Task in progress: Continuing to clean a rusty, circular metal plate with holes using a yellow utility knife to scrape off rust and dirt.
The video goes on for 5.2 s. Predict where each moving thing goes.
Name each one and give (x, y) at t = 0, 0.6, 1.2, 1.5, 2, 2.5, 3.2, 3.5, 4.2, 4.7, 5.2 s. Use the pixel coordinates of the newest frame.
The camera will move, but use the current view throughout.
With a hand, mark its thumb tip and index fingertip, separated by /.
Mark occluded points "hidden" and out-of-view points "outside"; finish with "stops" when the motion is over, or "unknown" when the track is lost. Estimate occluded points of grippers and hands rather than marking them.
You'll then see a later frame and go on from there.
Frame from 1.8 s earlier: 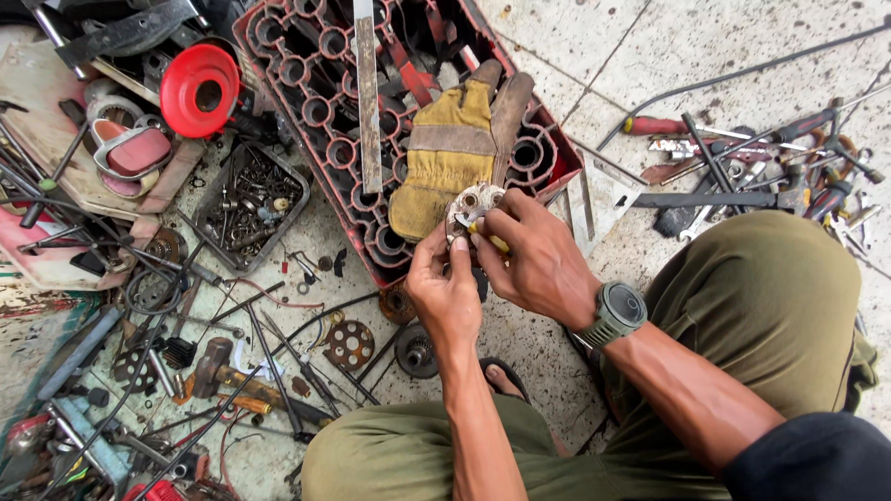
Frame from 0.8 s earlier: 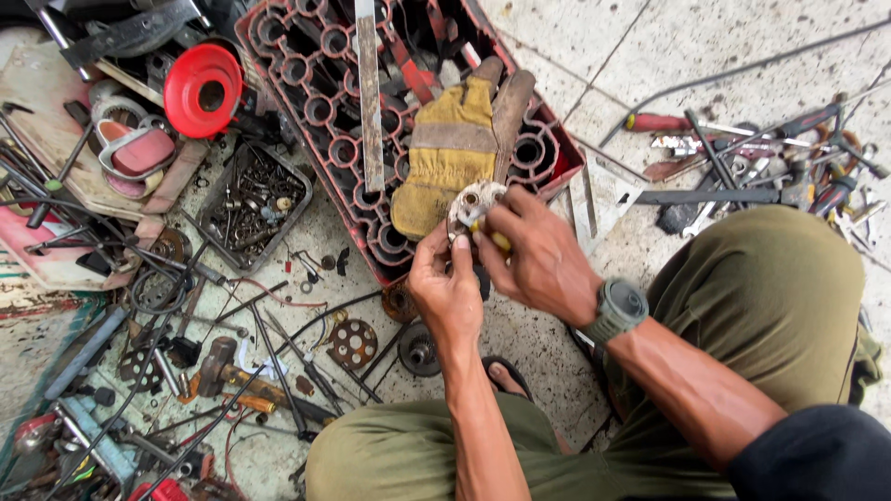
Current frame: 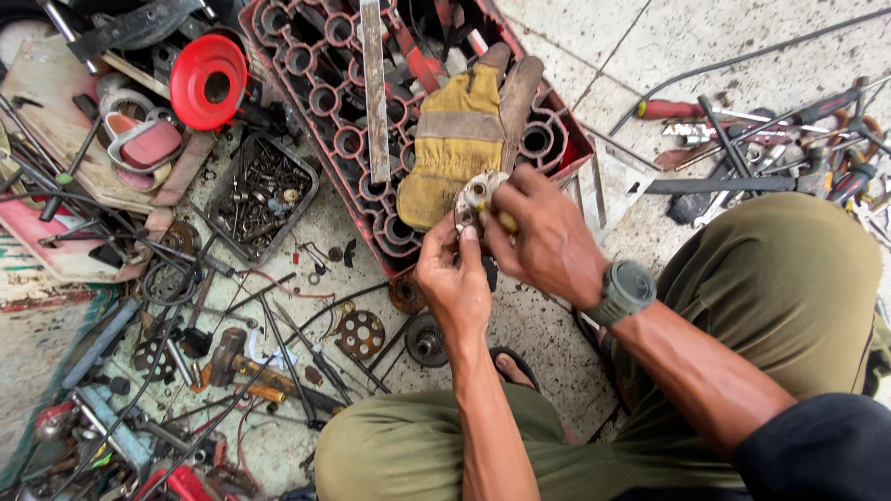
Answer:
yellow utility knife: (505, 220) (505, 222) (498, 236) (500, 228) (499, 229) (518, 201) (511, 203) (510, 203) hidden hidden hidden
right hand: (487, 219)/(502, 222) (490, 217)/(497, 220) (479, 234)/(488, 240) (481, 224)/(496, 230) (479, 224)/(492, 228) (494, 194)/(495, 193) (478, 197)/(496, 211) (479, 198)/(497, 214) (479, 200)/(496, 214) (479, 199)/(497, 215) (484, 194)/(501, 207)

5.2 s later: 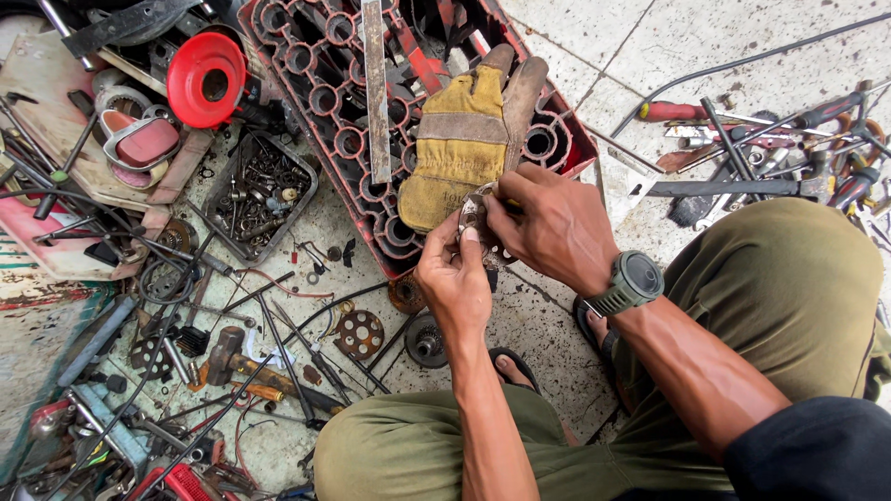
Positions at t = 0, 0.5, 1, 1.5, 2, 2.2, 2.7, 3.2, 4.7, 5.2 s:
left hand: (470, 233)/(461, 212) (469, 234)/(435, 212) (470, 229)/(435, 219) stops
right hand: (487, 195)/(504, 209) (482, 200)/(502, 218) (480, 212)/(499, 227) (477, 219)/(497, 229) (490, 197)/(511, 205) (483, 202)/(500, 221) (482, 205)/(501, 222) (485, 204)/(503, 219) (493, 203)/(511, 220) (485, 208)/(505, 226)

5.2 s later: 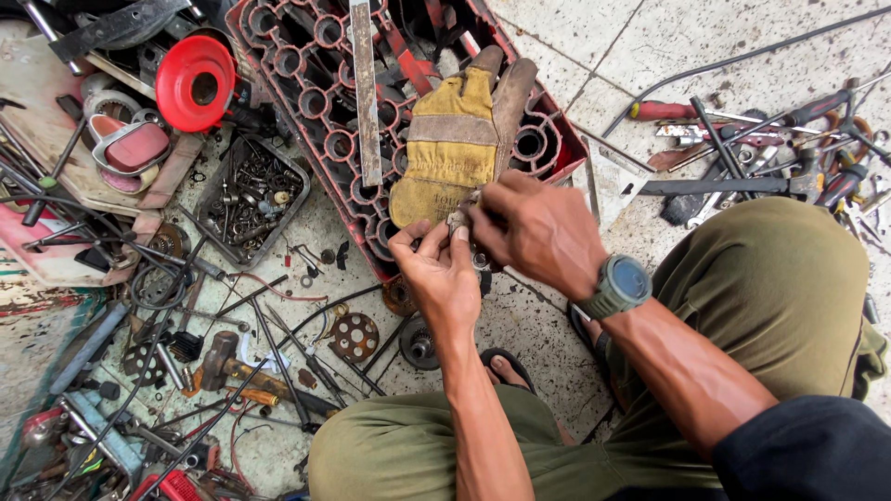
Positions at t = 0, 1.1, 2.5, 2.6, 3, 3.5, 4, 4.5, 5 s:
left hand: (462, 233)/(426, 227) (474, 232)/(448, 216) (470, 234)/(428, 222) stops

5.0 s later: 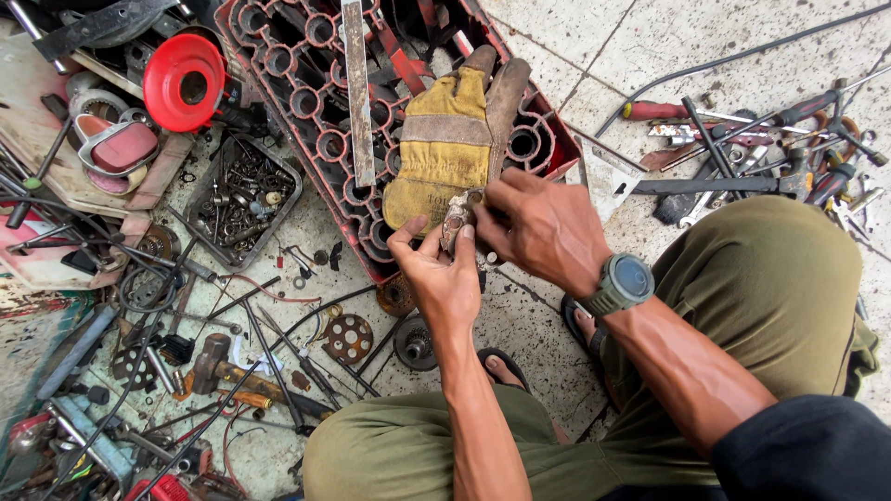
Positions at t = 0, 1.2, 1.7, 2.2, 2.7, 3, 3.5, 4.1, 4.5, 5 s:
rusty round metal plate with holes: (462, 227) (472, 226) (477, 220) (496, 252) (494, 262) (492, 253) (479, 258) (459, 276) (447, 290) (432, 337)
yellow utility knife: hidden hidden (558, 209) (599, 253) (595, 254) (590, 251) (576, 247) (547, 234) (524, 232) (547, 288)
left hand: (470, 232)/(425, 221) (442, 229)/(443, 209) (427, 227)/(428, 203) (433, 268)/(434, 238) (404, 266)/(406, 247) (403, 260)/(421, 223) (404, 254)/(445, 211) (388, 280)/(428, 225) (377, 283)/(440, 231) (363, 341)/(420, 272)
right hand: (474, 210)/(495, 222) (494, 222)/(507, 229) (518, 184)/(533, 187) (542, 220)/(543, 216) (540, 228)/(532, 216) (537, 220)/(538, 217) (520, 226)/(518, 208) (519, 272)/(495, 186) (498, 246)/(458, 198) (533, 304)/(518, 260)

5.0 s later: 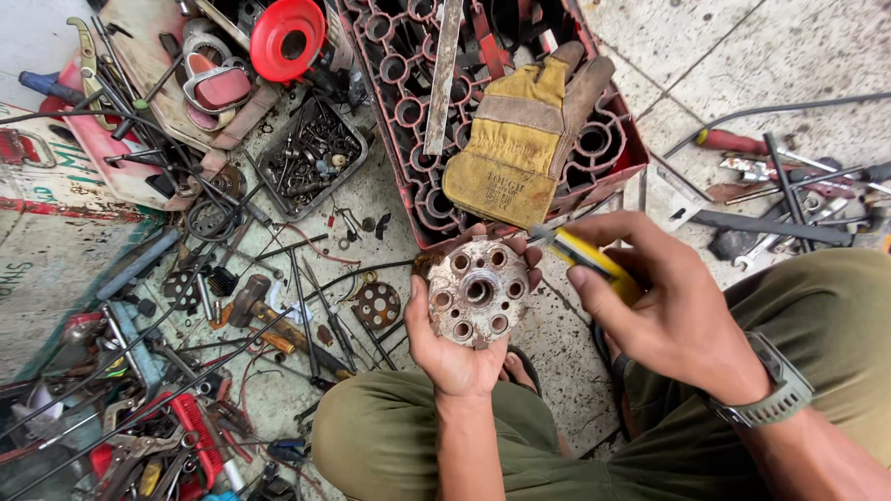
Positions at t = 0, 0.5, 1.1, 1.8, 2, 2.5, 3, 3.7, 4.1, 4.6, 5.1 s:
rusty round metal plate with holes: (477, 291) (479, 311) (487, 321) (483, 322) (484, 321) (489, 321) (497, 322) (470, 320) (476, 311) (490, 309) (498, 313)
yellow utility knife: (596, 263) (562, 288) (531, 285) (526, 288) (524, 287) (531, 285) (561, 301) (619, 318) (643, 336) (624, 335) (637, 322)
left hand: (415, 280)/(477, 231) (421, 306)/(479, 255) (434, 324)/(478, 265) (431, 335)/(468, 270) (434, 335)/(471, 270) (447, 333)/(473, 268) (471, 331)/(483, 270) (410, 318)/(465, 265) (420, 307)/(470, 256) (440, 313)/(485, 261) (442, 316)/(493, 261)
right hand: (579, 275)/(572, 234) (543, 301)/(539, 271) (534, 312)/(541, 296) (530, 313)/(540, 303) (527, 316)/(537, 305) (537, 312)/(540, 293) (539, 328)/(562, 320) (646, 281)/(563, 245) (560, 310)/(562, 286) (548, 306)/(547, 289) (551, 299)/(562, 294)

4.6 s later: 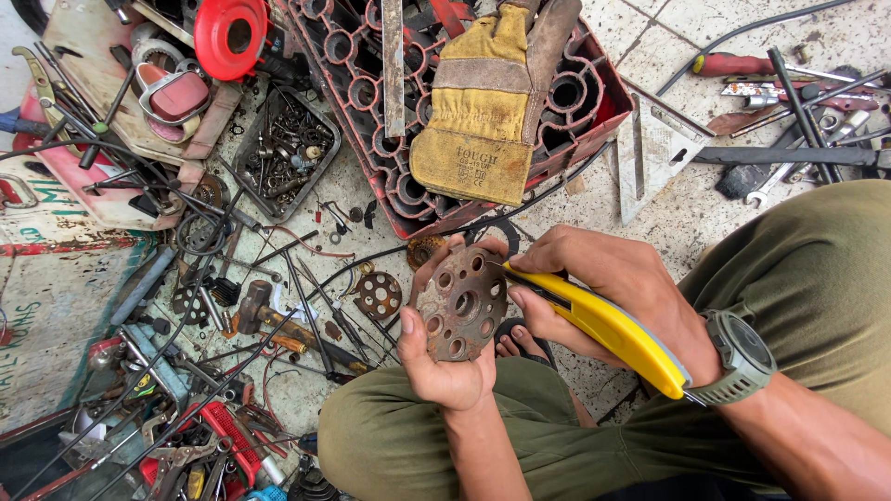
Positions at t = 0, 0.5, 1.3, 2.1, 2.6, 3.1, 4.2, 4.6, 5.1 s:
rusty round metal plate with holes: (462, 302) (471, 305) (474, 316) (465, 324) (455, 326) (447, 320) stops
yellow utility knife: (608, 321) (626, 300) (640, 308) (635, 334) (620, 354) (608, 353) (613, 334) stops
left hand: (406, 314)/(451, 247) (408, 317)/(459, 247) (407, 328)/(464, 255) (393, 334)/(461, 256) (375, 338)/(441, 252) (359, 318)/(451, 251) stops
right hand: (519, 297)/(518, 276) (526, 284)/(539, 276) (530, 296)/(542, 280) (519, 326)/(526, 300) (515, 342)/(506, 305) (513, 350)/(514, 313) (525, 347)/(512, 317) (527, 347)/(518, 319) (515, 334)/(517, 310)

